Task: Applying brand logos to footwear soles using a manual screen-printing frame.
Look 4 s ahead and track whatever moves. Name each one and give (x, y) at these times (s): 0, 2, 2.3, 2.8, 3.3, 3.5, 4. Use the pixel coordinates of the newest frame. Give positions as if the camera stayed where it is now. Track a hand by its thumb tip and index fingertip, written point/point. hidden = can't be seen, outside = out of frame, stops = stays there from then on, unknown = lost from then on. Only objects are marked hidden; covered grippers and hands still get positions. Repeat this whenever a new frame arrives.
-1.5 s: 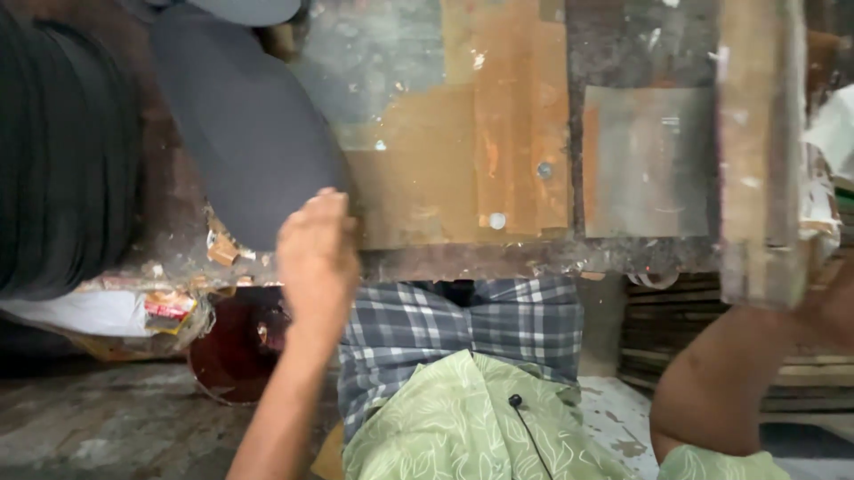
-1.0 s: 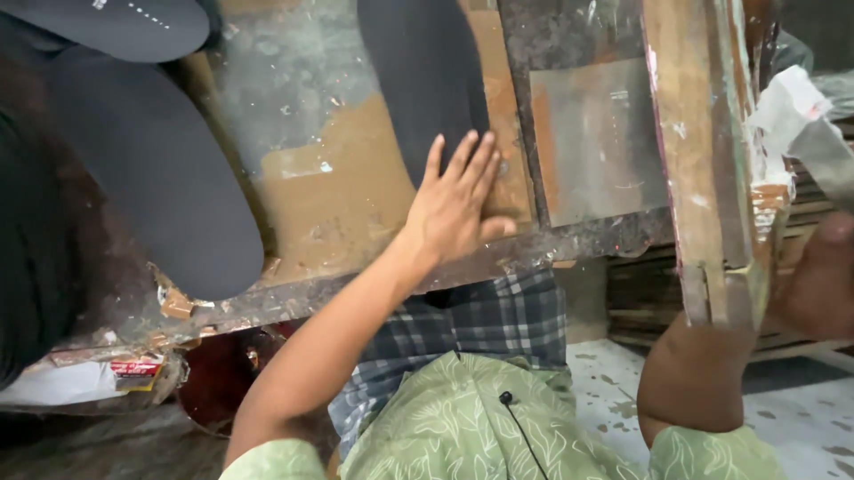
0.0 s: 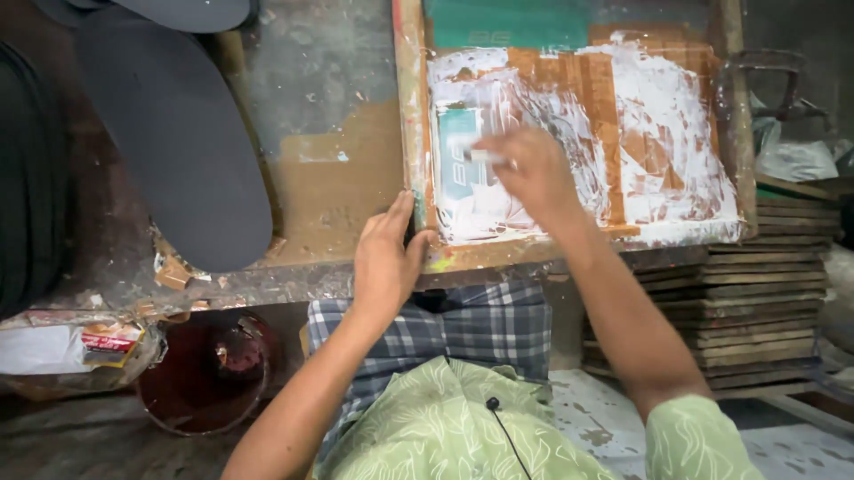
wooden screen-printing frame: (574, 123) (767, 133) (728, 164) (740, 186) (742, 190) (715, 181) (578, 119)
small ink-covered squeegee: (483, 153) (816, 133) (807, 181) (813, 208) (816, 202) (799, 195) (502, 226)
black foam sole: (176, 140) (219, 123) (348, 126) (443, 66) (485, 112) (496, 104) hidden
left hand: (428, 236)/(405, 192) (336, 234)/(320, 200) (487, 215)/(453, 154) (517, 189)/(499, 124) (515, 269)/(520, 211) (519, 231)/(524, 171) (437, 215)/(404, 176)
right hand: (497, 167)/(481, 145) (822, 223)/(841, 190) (818, 227)/(848, 202) (824, 247)/(795, 220) (837, 254)/outside (812, 244)/(853, 201) (518, 244)/(502, 223)

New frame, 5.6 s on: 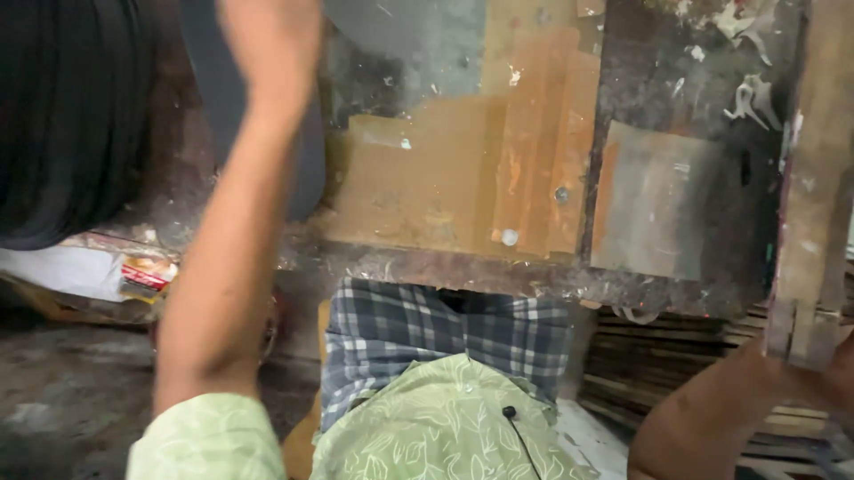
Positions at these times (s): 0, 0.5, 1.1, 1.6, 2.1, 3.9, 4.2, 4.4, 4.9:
wooden screen-printing frame: hidden hidden (784, 208) (646, 140) (641, 132) (847, 166) (833, 187) (817, 210) (775, 198)
small ink-covered squeegee: hidden hidden outside (567, 240) (536, 130) hidden hidden outside outside
black foam sole: (247, 100) (311, 113) (519, 115) hidden hidden outside stops
black foam sole: hidden hidden (259, 107) (259, 107) (259, 107) (275, 86) (437, 143) (544, 82) (530, 114)

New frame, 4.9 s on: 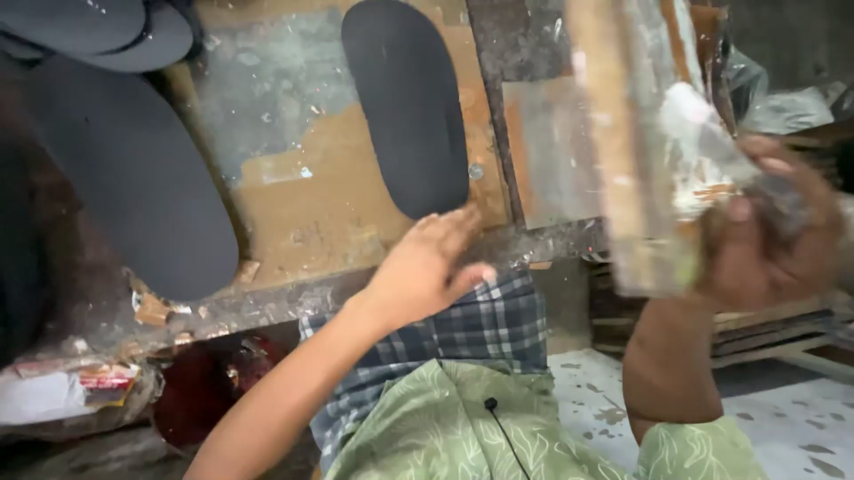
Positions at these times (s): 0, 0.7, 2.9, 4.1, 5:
wooden screen-printing frame: (647, 140) (520, 100) (678, 119) (540, 115) (528, 110)
small ink-covered squeegee: (727, 153) (451, 173) (743, 121) (482, 105) (437, 108)
black foam sole: (136, 176) (136, 176) (226, 182) hidden hidden
left hand: (489, 276)/(472, 211) (396, 235)/(365, 193) (330, 255)/(313, 228) (385, 228)/(378, 204) (406, 242)/(375, 202)
right hand: (738, 199)/(765, 164) (458, 184)/(444, 165) (785, 179)/(798, 135) (494, 127)/(479, 100) (446, 128)/(427, 110)

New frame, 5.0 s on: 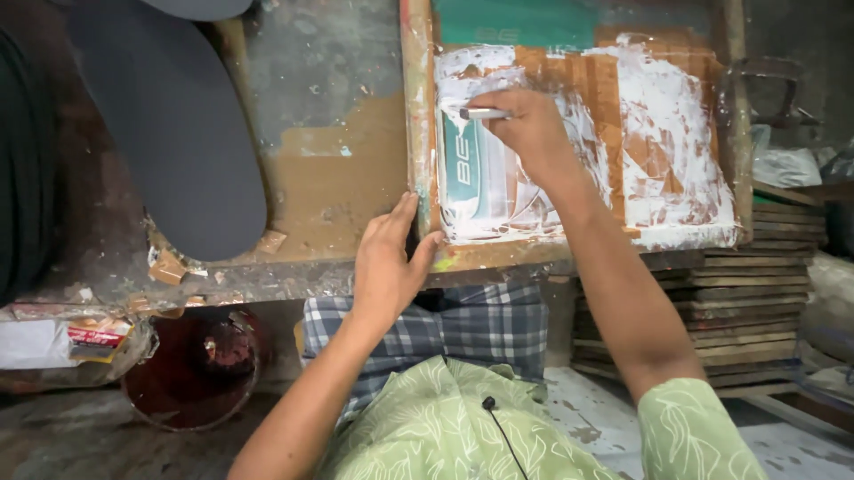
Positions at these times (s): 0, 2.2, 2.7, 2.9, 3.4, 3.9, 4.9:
wooden screen-printing frame: (576, 127) (768, 143) (770, 195) (754, 201) (615, 137) (599, 122) (722, 121)
small ink-covered squeegee: (483, 113) hidden outside (848, 220) (539, 238) (500, 121) (806, 173)
black foam sole: (171, 131) (252, 132) (506, 85) (486, 124) hidden hidden (464, 106)
left hand: (437, 239)/(411, 196) (318, 252)/(302, 214) (563, 220)/(544, 155) (552, 283)/(535, 211) (462, 226)/(437, 200) (447, 238)/(427, 195) (439, 120)/(423, 113)
right hand: (489, 133)/(473, 113) (810, 233)/(817, 210) outside outside (558, 252)/(537, 224) (509, 134)/(494, 113) (811, 241)/(842, 215)

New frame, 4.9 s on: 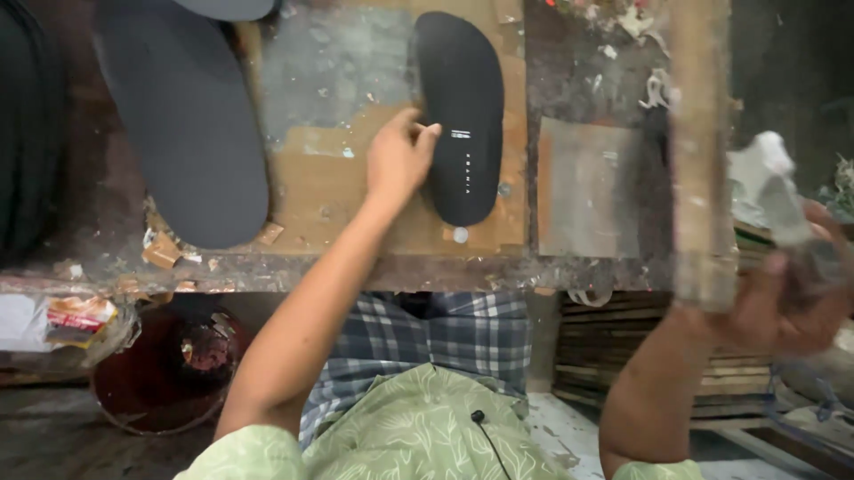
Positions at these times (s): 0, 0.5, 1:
wooden screen-printing frame: (702, 147) (719, 172) (734, 194)
small ink-covered squeegee: (777, 200) (791, 213) (804, 223)
black foam sole: (462, 117) outside outside
black foam sole: (184, 123) (184, 123) (297, 138)
left hand: (436, 128)/(422, 120) (291, 9)/outside (368, 250)/(360, 211)

